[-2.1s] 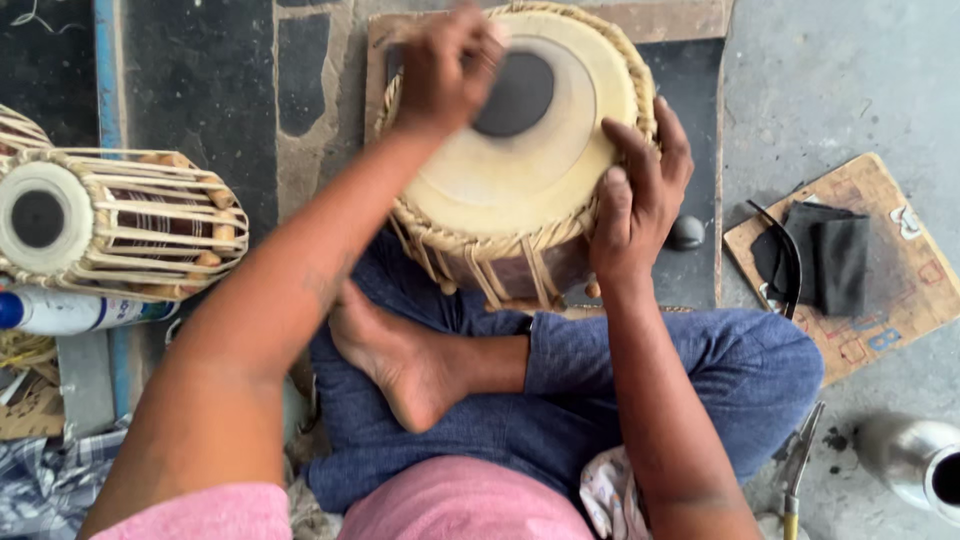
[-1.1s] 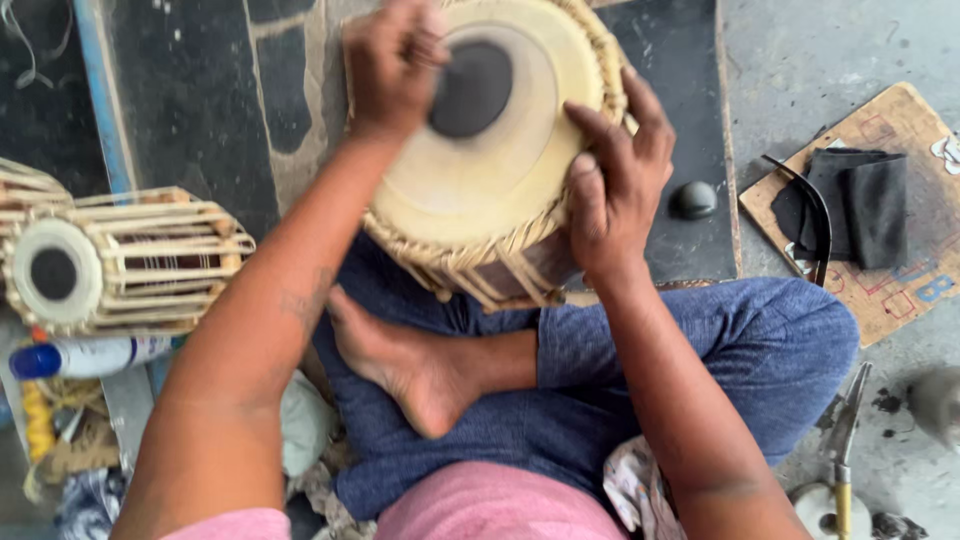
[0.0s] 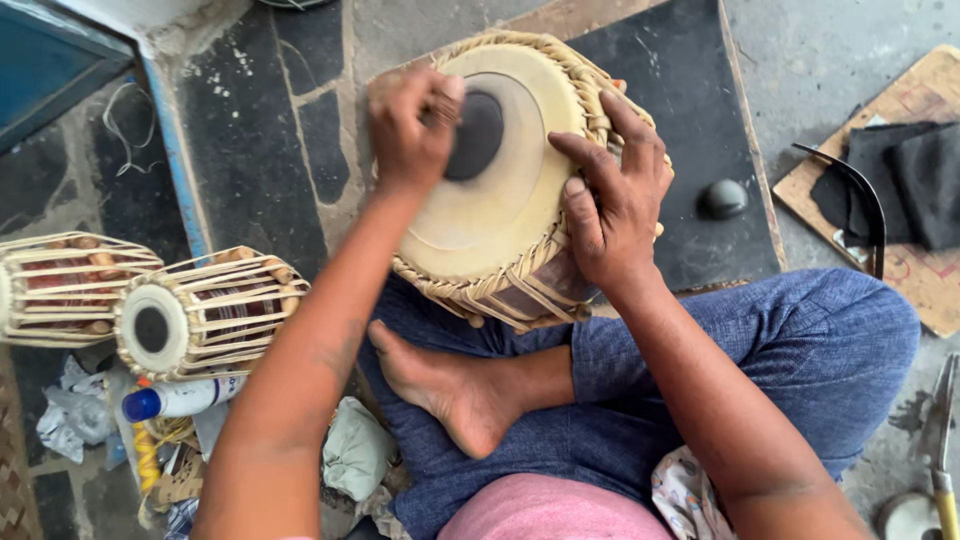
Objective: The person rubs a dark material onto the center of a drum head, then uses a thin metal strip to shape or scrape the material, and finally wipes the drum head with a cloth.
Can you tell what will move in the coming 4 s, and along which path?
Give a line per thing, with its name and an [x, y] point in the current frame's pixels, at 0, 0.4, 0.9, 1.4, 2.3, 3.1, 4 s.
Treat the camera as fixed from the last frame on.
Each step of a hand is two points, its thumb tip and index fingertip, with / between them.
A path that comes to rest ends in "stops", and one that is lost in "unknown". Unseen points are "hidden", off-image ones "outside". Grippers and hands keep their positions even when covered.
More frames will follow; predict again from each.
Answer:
left hand: [449, 80]/[441, 83] [467, 116]/[470, 119] [428, 63]/[430, 73] [491, 92]/[481, 91] [477, 13]/[459, 32] [511, 38]/[512, 45] [533, 4]/[520, 25]

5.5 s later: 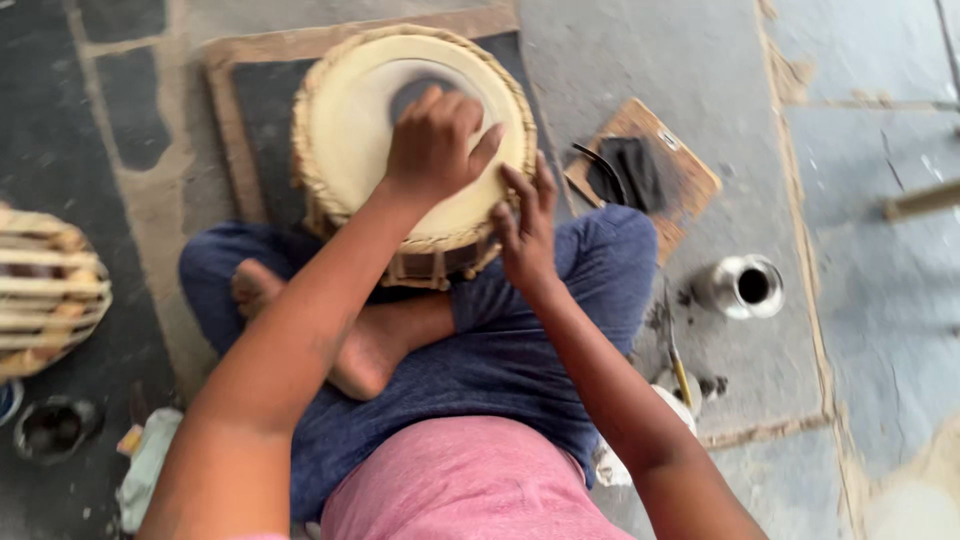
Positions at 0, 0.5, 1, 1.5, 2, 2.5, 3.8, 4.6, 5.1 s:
large tabla drum with cream head and black center: [415, 150] [431, 113] [408, 130] [404, 111] [406, 114] [410, 111] [427, 117] [437, 114] [442, 127]
left hand: [483, 124]/[456, 122] [410, 94]/[368, 26] [394, 181]/[345, 131] [380, 149]/[368, 102] [381, 148]/[373, 99] [381, 136]/[373, 90] [385, 130]/[379, 83] [388, 125]/[388, 80] [392, 132]/[389, 84]
right hand: [498, 203]/[505, 168] [438, 106]/[445, 68] [468, 37]/[469, 35] [460, 98]/[471, 109] [493, 70]/[502, 90] [477, 88]/[495, 106] [460, 91]/[486, 107] [468, 86]/[497, 101] [532, 40]/[542, 74]

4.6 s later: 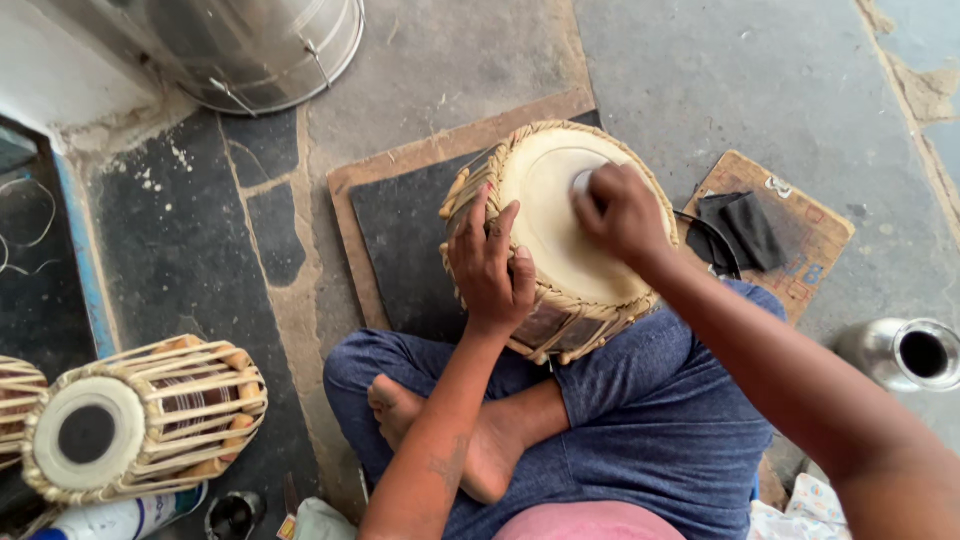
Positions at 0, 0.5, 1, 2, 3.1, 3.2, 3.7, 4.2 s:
left hand: [520, 252]/[514, 209] [524, 258]/[518, 214] [526, 253]/[522, 209] [517, 259]/[511, 214] [509, 262]/[500, 218] stops
right hand: [578, 195]/[605, 204] [633, 143]/[644, 171] [589, 190]/[599, 204] [598, 174]/[613, 198] [571, 200]/[591, 219] [562, 224]/[582, 234] [623, 144]/[619, 182] [578, 218]/[580, 245]

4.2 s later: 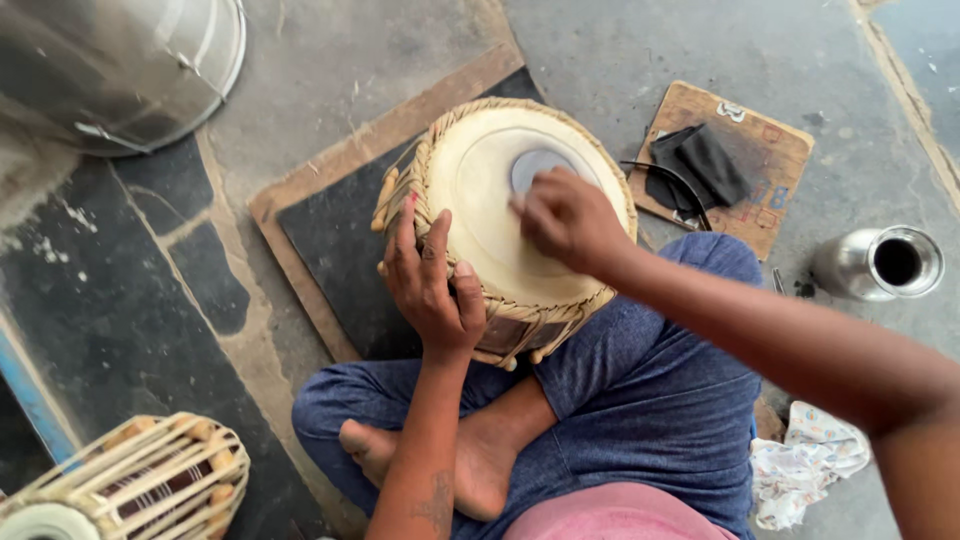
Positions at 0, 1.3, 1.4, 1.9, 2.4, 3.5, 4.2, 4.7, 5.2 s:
large tabla drum with cream head and black center: [513, 225] [534, 230] [530, 220] [508, 247] [495, 236] [503, 247] [466, 280] [449, 273] [463, 273]
rough dark round rubbing stone: hidden hidden hidden [614, 171] hidden hidden [620, 252] stops
black cloth: [698, 166] [698, 166] [698, 166] [698, 166] [698, 166] [698, 166] [698, 166] [714, 194] [725, 175]
left hand: [460, 262]/[445, 211] [469, 264]/[452, 208] [462, 269]/[444, 216] [423, 316]/[401, 269] [418, 277]/[391, 240] [501, 204]/[517, 180] [514, 245]/[470, 178] [484, 244]/[432, 191] [486, 223]/[421, 175]
right hand: [539, 179]/[547, 207] [477, 175]/[495, 176] [486, 177]/[503, 176] [613, 149]/[604, 154] [552, 171]/[540, 173] [557, 160]/[534, 162] [535, 172]/[506, 172] [718, 214]/[732, 195] [799, 194]/[810, 176]

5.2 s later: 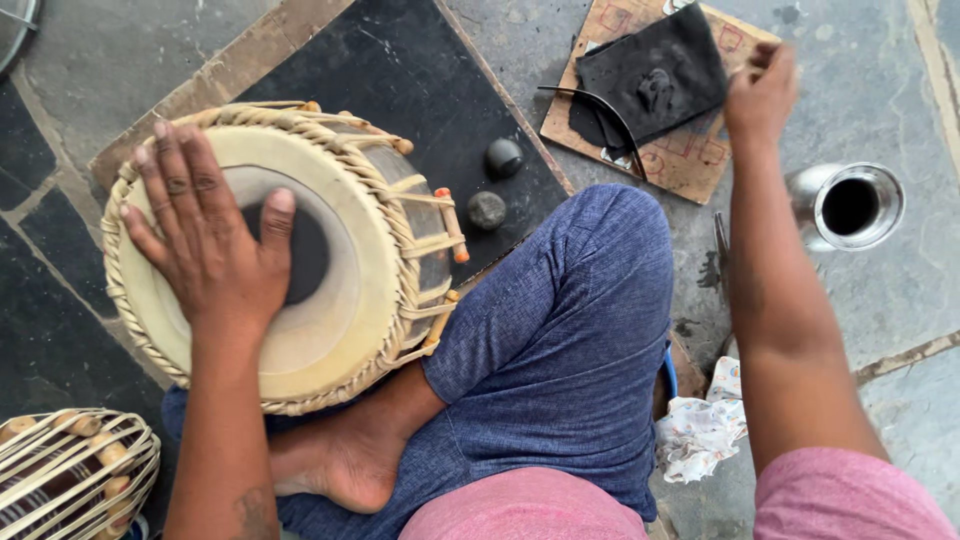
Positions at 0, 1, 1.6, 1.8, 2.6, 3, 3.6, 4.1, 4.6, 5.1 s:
large tabla drum with cream head and black center: [278, 258] [268, 243] [263, 235] [262, 240] [261, 241] [261, 237] [258, 245] stops
small lump of black paste: [654, 90] [654, 90] [654, 90] [654, 90] [644, 70] [646, 75] [648, 76] [640, 80] [651, 78] [650, 85]
left hand: [290, 195]/[191, 129] [276, 174]/[188, 120] [270, 165]/[185, 120] [267, 175]/[185, 128] [264, 171]/[183, 122] [265, 174]/[185, 124] [258, 183]/[178, 134] [260, 185]/[185, 136] [264, 184]/[189, 135] [264, 175]/[188, 129]
right hand: [746, 72]/[762, 47] [703, 140]/[701, 99] [652, 97]/[664, 44] [665, 113]/[681, 59] [660, 115]/[668, 59] [657, 131]/[655, 82] [668, 121]/[664, 69] [666, 119]/[662, 63] [674, 119]/[672, 65] [735, 127]/[749, 72]

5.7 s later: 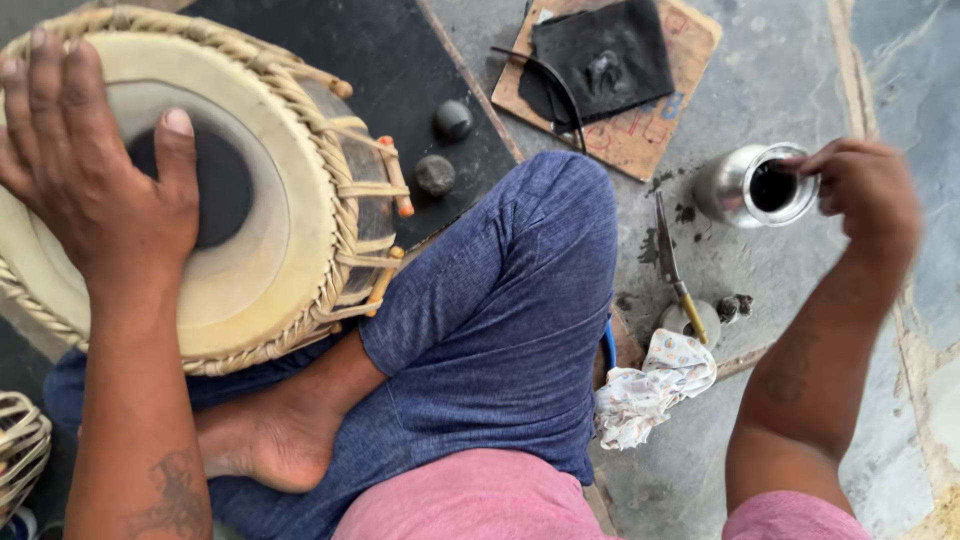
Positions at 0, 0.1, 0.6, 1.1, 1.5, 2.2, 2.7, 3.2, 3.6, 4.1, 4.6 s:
large tabla drum with cream head and black center: [187, 187] [189, 192] [159, 198] [160, 201] [159, 203] [165, 208] [164, 207] [163, 207] [144, 203] [176, 232] [207, 250]
small lump of black paste: [605, 71] [605, 71] [605, 52] [602, 55] [605, 54] [611, 61] [614, 71] [616, 74] [643, 60] [347, 181] [264, 139]
left hand: [178, 124]/[80, 57] [176, 115]/[76, 52] [164, 120]/[62, 57] [158, 123]/[59, 58] [163, 118]/[63, 59] [166, 122]/[67, 60] [167, 120]/[71, 59] [162, 120]/[64, 57] [115, 87]/outside [334, 363]/[208, 298] [96, 179]/outside
right hand: [817, 165]/[809, 167] [833, 165]/[825, 170] [622, 105]/[631, 51] [618, 95]/[623, 35] [624, 95]/[630, 34] [635, 102]/[635, 49] [645, 102]/[650, 45] [652, 103]/[647, 45] [658, 114]/[648, 36] [406, 236]/[388, 122] [352, 211]/[255, 86]

